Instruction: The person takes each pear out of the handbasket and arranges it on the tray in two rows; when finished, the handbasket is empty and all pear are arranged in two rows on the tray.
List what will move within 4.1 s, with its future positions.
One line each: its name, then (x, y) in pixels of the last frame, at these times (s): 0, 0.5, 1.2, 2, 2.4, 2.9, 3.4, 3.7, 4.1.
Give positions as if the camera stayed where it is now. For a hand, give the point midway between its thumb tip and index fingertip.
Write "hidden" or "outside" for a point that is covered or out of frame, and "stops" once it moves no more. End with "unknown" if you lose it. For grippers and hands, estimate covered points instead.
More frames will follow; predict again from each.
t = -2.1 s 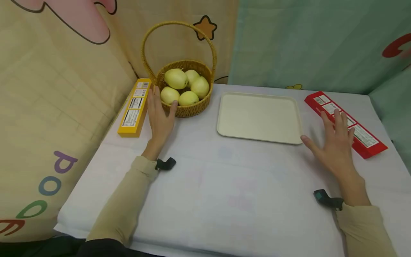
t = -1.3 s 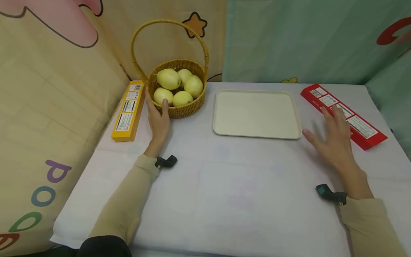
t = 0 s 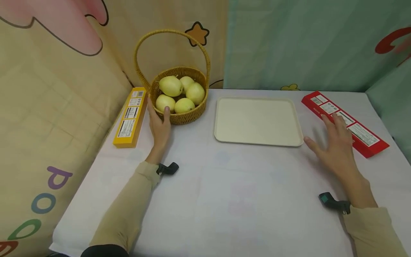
right hand: (316, 129) (316, 129) (316, 128) (317, 127) (294, 119) (226, 103) (188, 91) (179, 84) (170, 81)

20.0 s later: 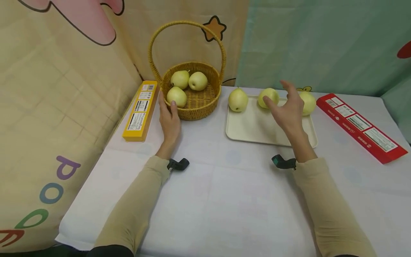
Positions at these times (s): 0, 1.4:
right hand: (273, 88) (181, 83)

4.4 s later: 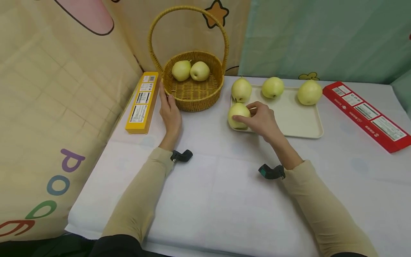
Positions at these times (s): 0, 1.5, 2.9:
right hand: (240, 112) (238, 95) (196, 66)

